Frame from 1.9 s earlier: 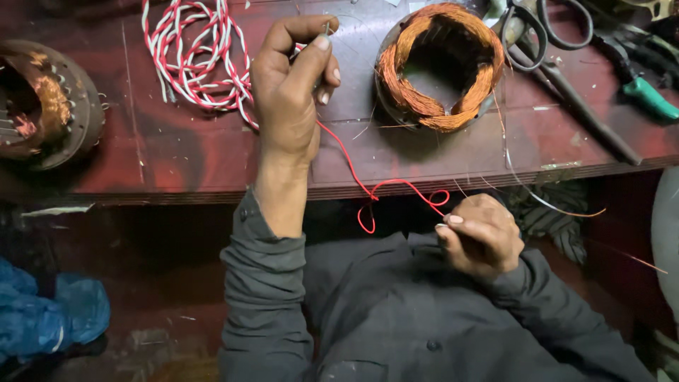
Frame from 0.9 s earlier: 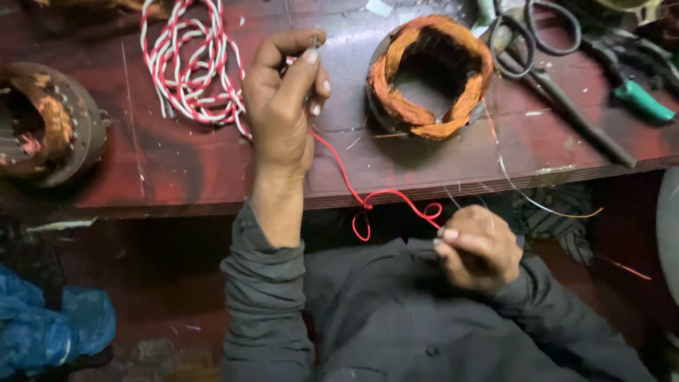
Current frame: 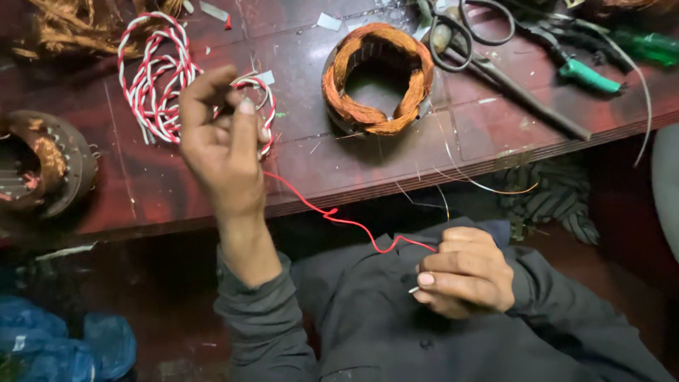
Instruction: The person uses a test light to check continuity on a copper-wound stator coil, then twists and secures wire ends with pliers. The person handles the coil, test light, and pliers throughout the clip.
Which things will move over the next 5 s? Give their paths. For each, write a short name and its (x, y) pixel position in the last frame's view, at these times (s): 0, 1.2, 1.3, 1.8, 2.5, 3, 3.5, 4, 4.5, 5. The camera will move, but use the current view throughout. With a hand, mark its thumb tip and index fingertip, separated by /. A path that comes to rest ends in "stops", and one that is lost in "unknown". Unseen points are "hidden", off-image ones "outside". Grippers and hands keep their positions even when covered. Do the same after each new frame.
test light with red lead and probes: (329, 213) (334, 232) (335, 230) (334, 225) (333, 223) (333, 222) (331, 223) (330, 217) (336, 217) (330, 217)
left hand: (249, 107)/(232, 84) (304, 165)/(302, 147) (304, 163)/(302, 145) (306, 163)/(299, 139) (307, 164)/(303, 141) (306, 162)/(304, 143) (306, 163)/(305, 145) (298, 155)/(304, 141) (303, 173)/(294, 145) (303, 167)/(306, 142)
right hand: (414, 286)/(425, 276) (408, 207)/(416, 198) (417, 201)/(423, 191) (419, 181)/(430, 170) (414, 183)/(425, 179) stops

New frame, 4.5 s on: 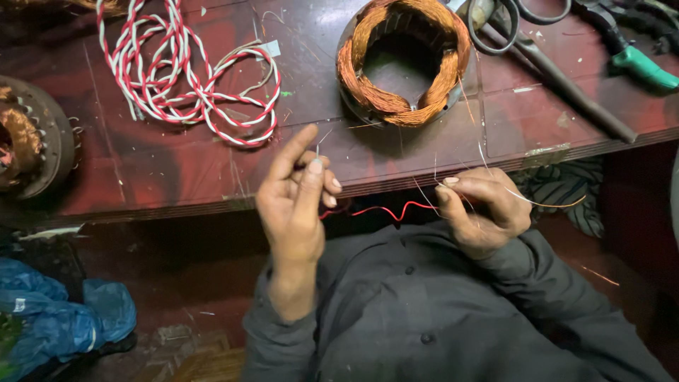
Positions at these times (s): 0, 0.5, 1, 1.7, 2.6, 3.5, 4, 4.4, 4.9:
left hand: (319, 162)/(311, 129) (321, 156)/(325, 127) (323, 155)/(327, 132) (325, 149)/(331, 128) stops
right hand: (443, 182)/(456, 180) (443, 183)/(458, 180) (441, 184)/(455, 180) (442, 191)/(457, 188) (442, 190)/(454, 187) (442, 192)/(454, 188) (441, 193)/(455, 189) (440, 192)/(455, 189) (454, 214)/(468, 203)

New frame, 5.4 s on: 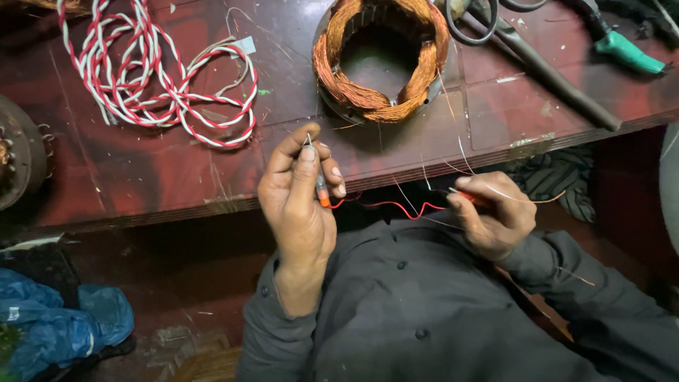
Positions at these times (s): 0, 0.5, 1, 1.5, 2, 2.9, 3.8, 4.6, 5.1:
test light with red lead and probes: (339, 204) (339, 204) (351, 200) (360, 199) (408, 192) (444, 194) (483, 179) (471, 199) (430, 208)
left hand: (307, 150)/(312, 129) (304, 150)/(311, 129) (307, 150)/(311, 128) (306, 150)/(311, 130) (307, 149)/(311, 127) (413, 189)/(402, 163) (431, 173)/(433, 163) (403, 174)/(399, 167) (387, 175)/(383, 168)
right hand: (451, 194)/(465, 180) (454, 197)/(461, 186) (541, 131)/(552, 120) (472, 72)/(466, 81) (650, 74)/(642, 104) (604, 98)/(599, 107) (639, 90)/(627, 106) outside/(660, 165) (482, 159)/(483, 154)

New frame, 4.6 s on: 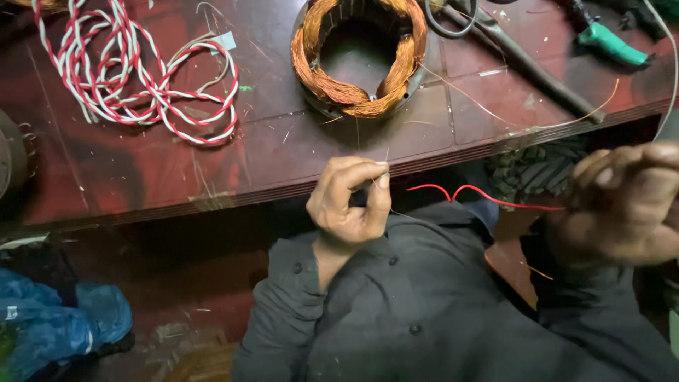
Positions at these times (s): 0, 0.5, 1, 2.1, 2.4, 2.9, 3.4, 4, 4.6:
test light with red lead and probes: (450, 197) (409, 208) (413, 203) (441, 182) stops
left hand: (381, 174)/(376, 167) (366, 175)/(361, 168) (369, 177)/(360, 171) (376, 176)/(364, 172) (377, 176)/(364, 170) (379, 177)/(366, 171) stops
right hand: (659, 181)/(640, 162) (461, 157)/(463, 152) (480, 146)/(487, 136) (527, 113)/(535, 104) (498, 111)/(506, 99) (503, 117)/(512, 118) (519, 124)/(525, 128) (520, 124)/(525, 127) (536, 120)/(538, 126)

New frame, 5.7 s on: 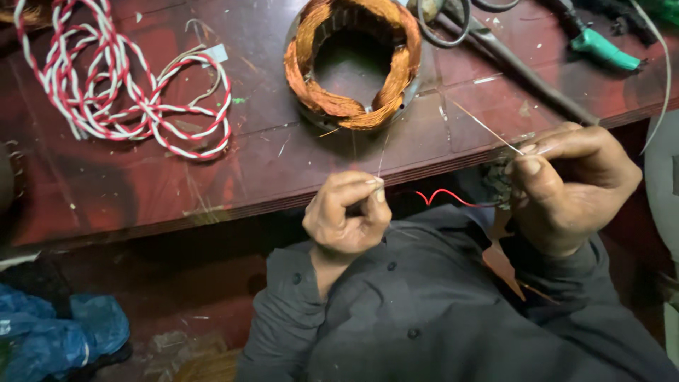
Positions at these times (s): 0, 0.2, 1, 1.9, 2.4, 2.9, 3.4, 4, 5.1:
test light with red lead and probes: (429, 203) (420, 215) (411, 230) (408, 225) (377, 223) (353, 234) (359, 234) (362, 235) (358, 241)
left hand: (379, 185)/(367, 183) (386, 198)/(376, 194) (383, 209)/(354, 208) (387, 202)/(359, 195) (337, 197)/(332, 191) (301, 191)/(301, 191) (302, 198)/(307, 200) (302, 202)/(310, 204) (292, 216)/(301, 217)
right hand: (529, 153)/(540, 155) (520, 166)/(529, 167) (512, 169)/(522, 174) (505, 169)/(518, 172) (490, 169)/(503, 170) (490, 173)/(502, 172) (492, 187)/(506, 179) (501, 193)/(512, 185) (512, 208)/(521, 197)

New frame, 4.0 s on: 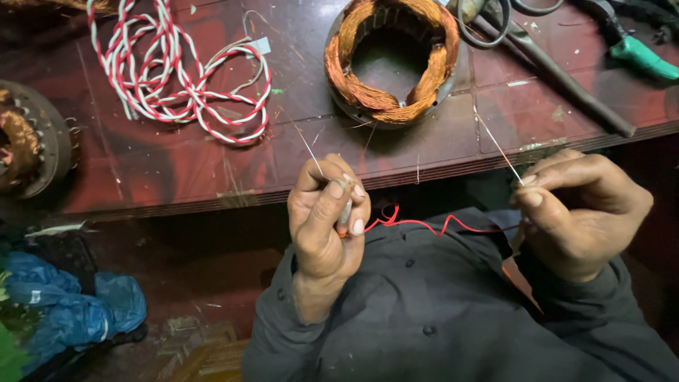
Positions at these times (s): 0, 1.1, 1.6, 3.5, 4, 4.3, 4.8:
test light with red lead and probes: (390, 222) (386, 227) (386, 234) hidden hidden hidden (247, 82)
copper-wound stator coil: (390, 60) (390, 60) (390, 60) (390, 60) (390, 60) (390, 60) (393, 40)
left hand: (335, 185)/(343, 188) (326, 197)/(334, 200) (312, 230)/(295, 215) unknown
right hand: (531, 189)/(543, 182) (542, 205)/(551, 195) (623, 251)/(606, 243) (380, 192)/(380, 174) (382, 186)/(383, 169) stops

